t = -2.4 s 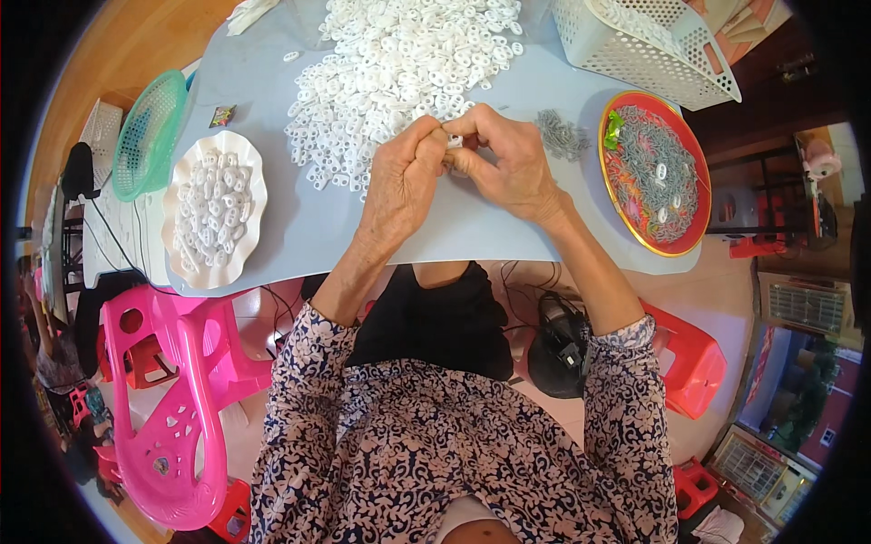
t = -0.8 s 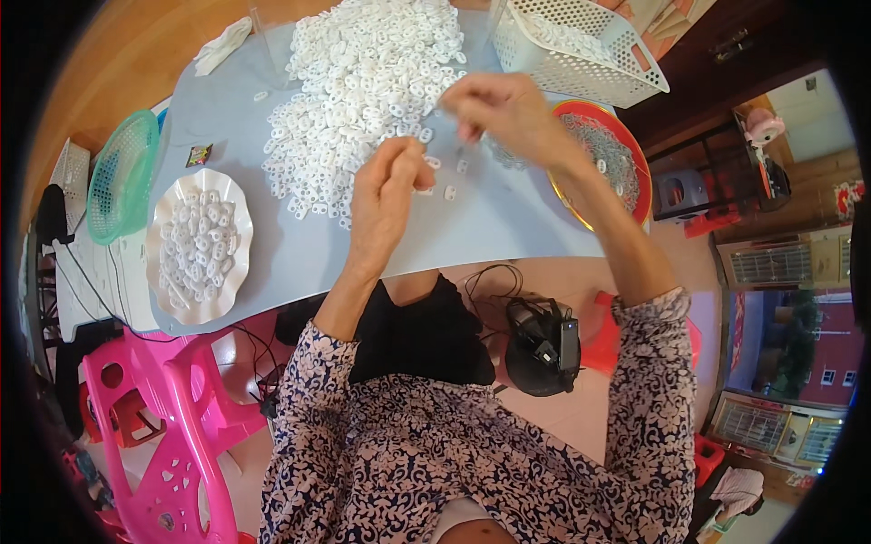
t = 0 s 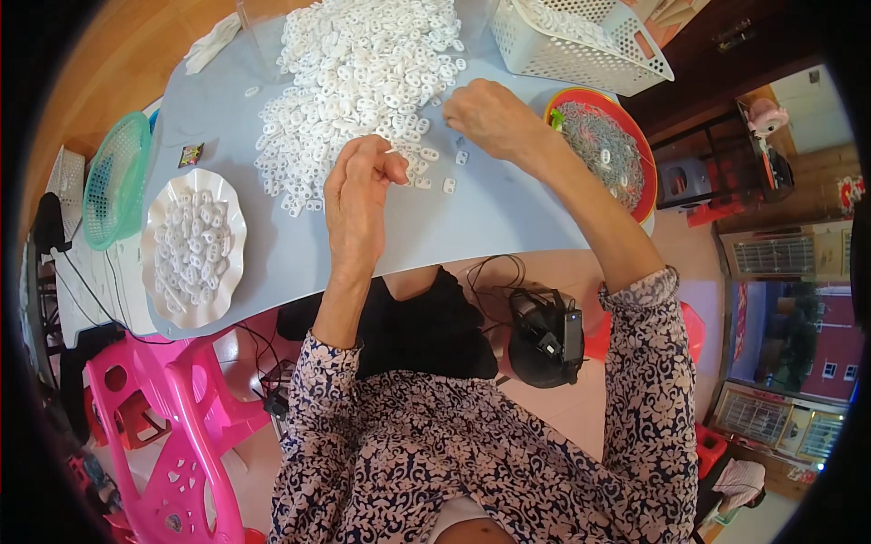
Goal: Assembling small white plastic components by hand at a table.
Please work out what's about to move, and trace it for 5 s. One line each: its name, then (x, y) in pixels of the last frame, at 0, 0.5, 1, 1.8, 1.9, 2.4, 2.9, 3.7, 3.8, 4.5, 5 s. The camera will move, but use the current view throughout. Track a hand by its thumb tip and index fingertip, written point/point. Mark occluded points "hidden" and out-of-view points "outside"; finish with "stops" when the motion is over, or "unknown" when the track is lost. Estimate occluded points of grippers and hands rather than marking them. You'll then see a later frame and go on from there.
white oval plastic piece: (461, 158) (461, 158) (461, 158) (455, 152) (454, 151) (450, 148) (435, 160) (440, 171) stops
small metal spring: hidden hidden (477, 167) (484, 151) (484, 151) (463, 155) (444, 162) stops
left hand: (369, 144)/(392, 145) (388, 148)/(399, 153) (428, 145)/(437, 133) (461, 153)/(464, 146) (461, 152)/(462, 146) (445, 153)/(448, 153) (431, 166)/(436, 168) (432, 172)/(435, 182) (429, 172)/(434, 182) (436, 172)/(437, 180) (438, 175)/(439, 183)
right hand: (454, 121)/(462, 118) (484, 129)/(489, 128) (483, 167)/(479, 159) (495, 158)/(491, 147) (496, 157)/(491, 145) (469, 159)/(473, 131) (452, 164)/(454, 140) (455, 164)/(448, 157) (454, 165)/(449, 158) (454, 166)/(457, 152) (453, 165)/(447, 164)

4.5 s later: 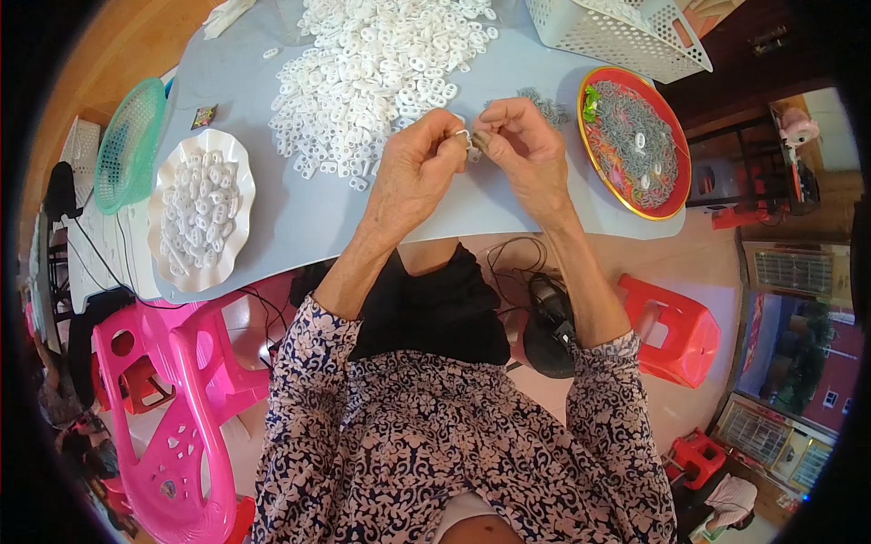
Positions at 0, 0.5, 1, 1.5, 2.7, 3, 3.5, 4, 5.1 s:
white oval plastic piece: (463, 136) (464, 137) (465, 137) (468, 135) (478, 126) (484, 120) (473, 136) (480, 130) (468, 137)
white oval plastic piece: hidden hidden hidden hidden hidden hidden (457, 139) (458, 127) (462, 115)
left hand: (459, 140)/(460, 150) (462, 144)/(463, 153) (461, 145)/(463, 149) (467, 142)/(469, 148) (446, 92)/(447, 84) (457, 102)/(460, 90) (453, 144)/(451, 141) (456, 136)/(453, 129) (446, 111)/(453, 106)
right hand: (480, 136)/(484, 121) (478, 135)/(472, 133) (481, 125)/(478, 135) (479, 126)/(480, 141) (487, 123)/(483, 125) (491, 116)/(488, 119) (486, 133)/(477, 128) (489, 128)/(484, 121) (480, 138)/(478, 119)

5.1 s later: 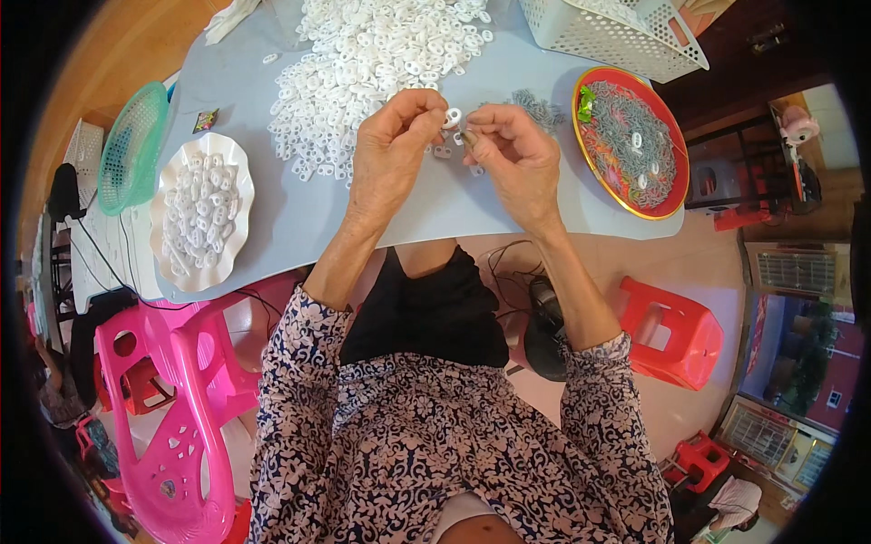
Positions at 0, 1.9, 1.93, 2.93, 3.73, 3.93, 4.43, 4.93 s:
white oval plastic piece: (452, 117) (461, 119) (463, 119) (458, 127) (460, 138) (461, 139) (459, 134) hidden
left hand: (436, 114)/(444, 109) (452, 124)/(457, 137) (452, 123)/(457, 135) (444, 121)/(450, 134) (444, 129)/(443, 144) (444, 132)/(440, 148) (447, 127)/(448, 146) outside/(393, 500)
right hand: (470, 139)/(468, 121) (474, 133)/(480, 115) (473, 133)/(478, 116) (452, 151)/(455, 115) (455, 152)/(460, 135) (456, 152)/(464, 138) (454, 144)/(460, 135) outside

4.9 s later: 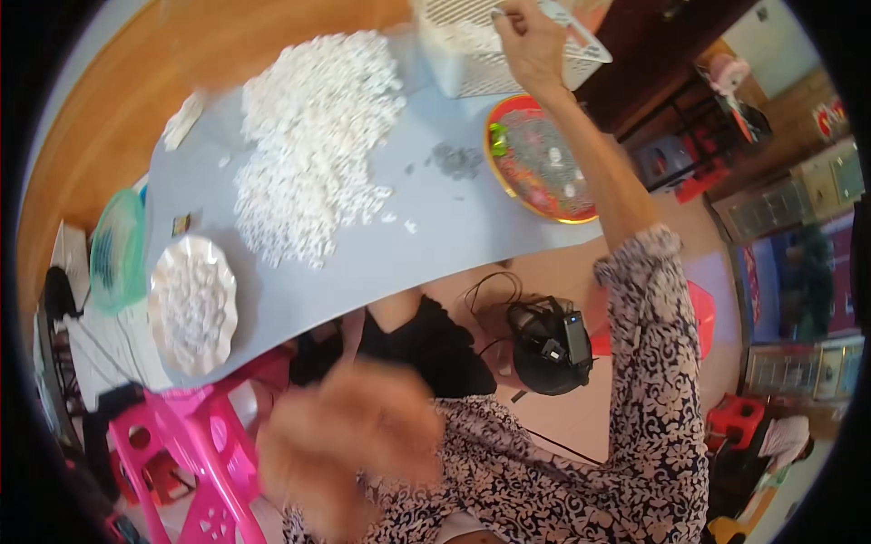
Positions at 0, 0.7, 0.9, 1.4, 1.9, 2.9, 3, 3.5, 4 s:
white oval plastic piece: hidden hidden hidden hidden hidden (346, 196) (343, 203) (339, 215) (338, 207)
left hand: outside/(366, 490) outside outside/(475, 523) (363, 253)/(361, 243) (357, 246)/(364, 241) (339, 203)/(348, 198) (338, 210)/(345, 203) (324, 205)/(343, 208) (331, 210)/(340, 197)
right hand: (496, 13)/(498, 12) (396, 173)/(398, 170) (417, 167)/(421, 163) (382, 178)/(380, 172) (375, 185)/(376, 180) (354, 196)/(353, 196) (354, 200)/(352, 201) (351, 207)/(344, 207) (459, 178)/(464, 178)

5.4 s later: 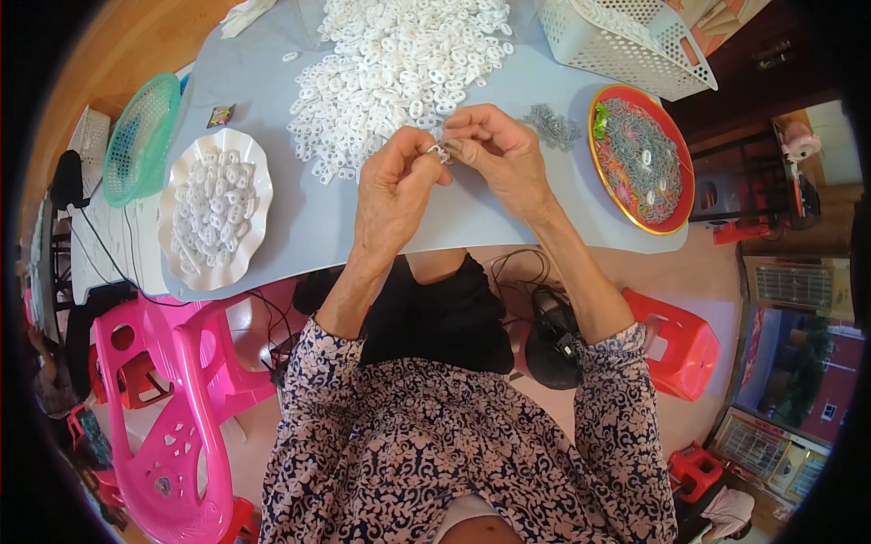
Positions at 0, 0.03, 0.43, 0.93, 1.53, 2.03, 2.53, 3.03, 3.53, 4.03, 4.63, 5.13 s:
white oval plastic piece: (438, 151) (437, 150) (438, 147) (429, 138) (439, 146) (442, 146) (496, 117) (515, 116) (509, 121) (503, 132) (494, 134) (486, 141)
left hand: (431, 156)/(437, 161) (431, 156)/(437, 160) (436, 149)/(441, 156) (425, 144)/(431, 145) (440, 153)/(441, 156) (436, 151)/(443, 154) (421, 141)/(428, 137) (474, 136)/(487, 123) (476, 119)/(488, 119) (479, 137)/(478, 132) (468, 119)/(479, 125) (471, 116)/(479, 126)
right hand: (452, 144)/(445, 125) (451, 145)/(445, 125) (452, 140)/(448, 140) (440, 127)/(441, 135) (445, 131)/(454, 144) (447, 135)/(450, 143) (498, 113)/(497, 118) (518, 118)/(514, 114) (520, 121)/(509, 115) (514, 126)/(500, 127) (504, 131)/(498, 128) (495, 141)/(496, 123)

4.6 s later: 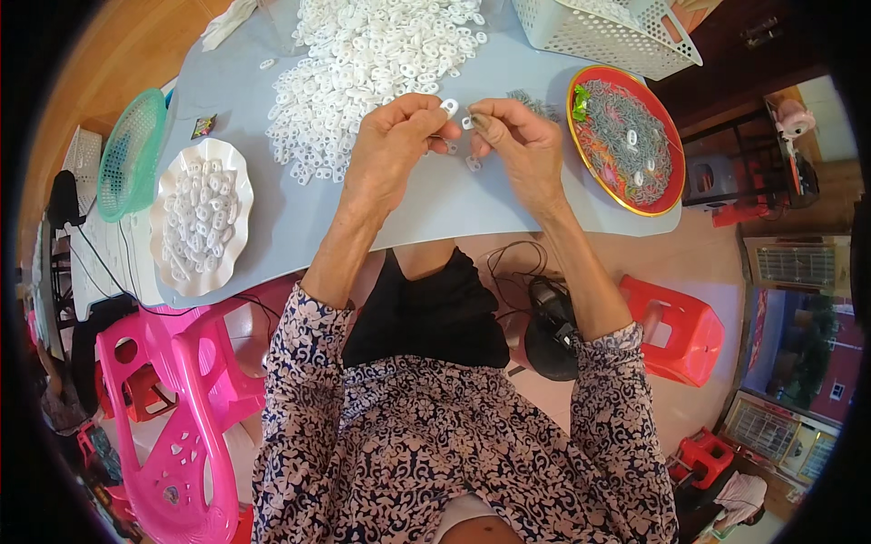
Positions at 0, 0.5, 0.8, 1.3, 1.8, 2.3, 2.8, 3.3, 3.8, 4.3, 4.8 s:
white oval plastic piece: (468, 122) (460, 131) (463, 128) (465, 128) (462, 132) (461, 131) (463, 127) (466, 132) (465, 126) (464, 128) (462, 140)
white oval plastic piece: (449, 107) (452, 106) (456, 104) (459, 108) (454, 110) (462, 116) (468, 113) (470, 121) (470, 115) (467, 119) (465, 132)
left hand: (440, 109)/(453, 114) (443, 106)/(452, 115) (446, 106)/(454, 114) (446, 105)/(455, 116) (444, 107)/(453, 119) (451, 113)/(456, 129) (456, 112)/(457, 134) (455, 114)/(459, 135) (456, 113)/(467, 126) (456, 115)/(462, 132) (453, 123)/(450, 150)
right hand: (478, 119)/(472, 116) (470, 130)/(469, 111) (475, 127)/(476, 102) (476, 129)/(475, 104) (473, 131)/(472, 107) (474, 132)/(467, 106) (472, 130)/(472, 104) (455, 141)/(461, 108) (466, 133)/(468, 103) (464, 135)/(465, 108) (452, 149)/(463, 127)

